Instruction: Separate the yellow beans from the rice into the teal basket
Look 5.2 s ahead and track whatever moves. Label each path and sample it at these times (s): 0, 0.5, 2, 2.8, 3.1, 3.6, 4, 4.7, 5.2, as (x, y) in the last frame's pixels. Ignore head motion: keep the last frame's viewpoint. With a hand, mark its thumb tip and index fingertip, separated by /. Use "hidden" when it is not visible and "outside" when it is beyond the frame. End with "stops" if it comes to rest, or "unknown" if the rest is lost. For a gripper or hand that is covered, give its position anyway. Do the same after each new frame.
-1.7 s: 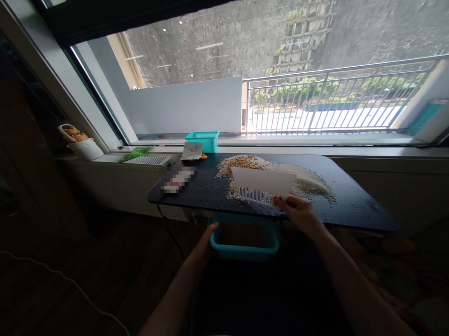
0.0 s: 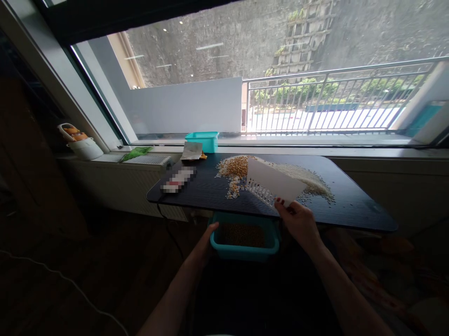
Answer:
white slotted plastic scraper: (271, 184) (260, 181) (257, 187) (254, 184) (250, 183) (251, 187) (251, 185) (250, 181) (246, 183)
right hand: (275, 203)/(276, 206) (266, 196)/(268, 201) (268, 201)/(269, 205) (265, 198)/(266, 202) (262, 196)/(262, 199) (263, 199)/(264, 202) (262, 198)/(264, 202) (261, 193)/(263, 199) (259, 195)/(261, 199)

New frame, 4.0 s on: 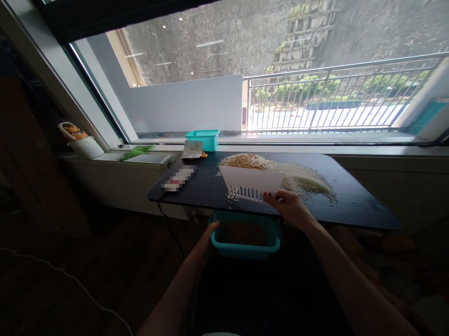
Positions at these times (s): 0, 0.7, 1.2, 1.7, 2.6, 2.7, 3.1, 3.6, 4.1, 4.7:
white slotted plastic scraper: (251, 184) (251, 180) (247, 181) (232, 183) (235, 197) (236, 196) (265, 191) (295, 186) (283, 171) (272, 175)
teal plastic basket: (246, 236) (245, 236) (245, 235) (237, 233) (236, 239) (237, 240) (245, 238) (254, 239) stops
left hand: (219, 220)/(227, 224) (218, 220)/(227, 223) (218, 220)/(227, 223) (210, 218)/(220, 221) (214, 223)/(224, 225) (215, 223)/(225, 225) (221, 222)/(228, 225) (231, 223)/(236, 222) (228, 222)/(235, 223) (227, 220)/(233, 223)
right hand: (263, 196)/(264, 201) (262, 191)/(264, 197) (260, 193)/(262, 197) (246, 192)/(251, 201) (238, 212)/(238, 211) (238, 212)/(239, 212) (265, 208)/(266, 212) (295, 201)/(296, 204) (286, 184)/(286, 187) (278, 186)/(280, 193)

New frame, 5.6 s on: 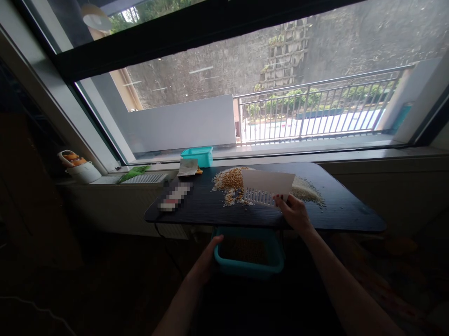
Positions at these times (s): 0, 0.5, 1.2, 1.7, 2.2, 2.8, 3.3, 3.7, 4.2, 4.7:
white slotted plastic scraper: (267, 188) (271, 188) (270, 188) (267, 187) (266, 188) (260, 190) (250, 193) (247, 201) (260, 188) (244, 184)
right hand: (276, 197)/(277, 204) (280, 194)/(279, 199) (278, 194)/(278, 201) (276, 195)/(277, 201) (276, 195)/(276, 201) (272, 197)/(271, 201) (265, 200)/(264, 206) (263, 204)/(265, 213) (267, 197)/(267, 204) (252, 195)/(253, 200)

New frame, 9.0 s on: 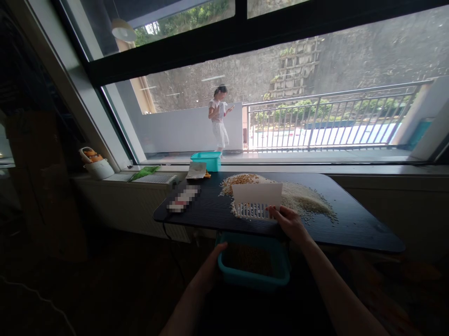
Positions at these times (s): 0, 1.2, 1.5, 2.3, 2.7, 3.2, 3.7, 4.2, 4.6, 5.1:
white slotted plastic scraper: (257, 201) (259, 200) (259, 200) (259, 201) (261, 199) (258, 202) (262, 197) (256, 195) (256, 195) (254, 192)
teal plastic basket: (253, 261) (253, 260) (253, 261) (252, 261) (252, 261) (253, 262) (253, 261) (253, 261) (253, 261) (244, 258)
right hand: (270, 207)/(272, 218) (273, 206)/(275, 217) (273, 206)/(275, 217) (273, 206)/(273, 217) (274, 205)/(274, 216) (274, 207)/(275, 217) (275, 204)/(274, 214) (265, 201)/(266, 212) (266, 202)/(266, 211) (263, 199)/(263, 207)

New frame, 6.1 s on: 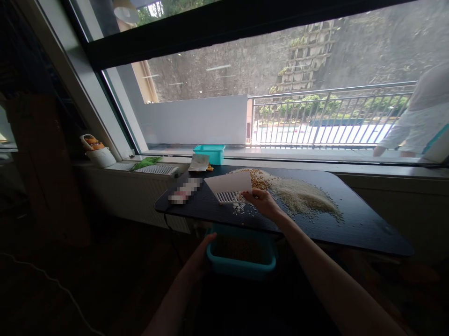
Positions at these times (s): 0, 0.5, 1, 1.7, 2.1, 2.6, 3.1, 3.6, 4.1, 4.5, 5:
white slotted plastic scraper: (230, 187) (227, 185) (264, 204) (272, 187) (269, 191) (268, 196) (269, 198) (273, 197) (267, 197) (261, 196) (263, 196)
teal plastic basket: (241, 251) (228, 248) (243, 254) (251, 260) (253, 260) (252, 255) stops
left hand: (217, 233)/(225, 236) (205, 230)/(214, 232) (216, 233)/(226, 238) (224, 238)/(233, 241) stops
right hand: (243, 193)/(249, 202) (240, 191)/(244, 200) (279, 217)/(277, 223) (281, 197)/(280, 202) (279, 201)/(276, 207) (281, 207)/(279, 212) (284, 209)/(282, 216) (286, 209)/(283, 214) (281, 208)/(280, 215) stops

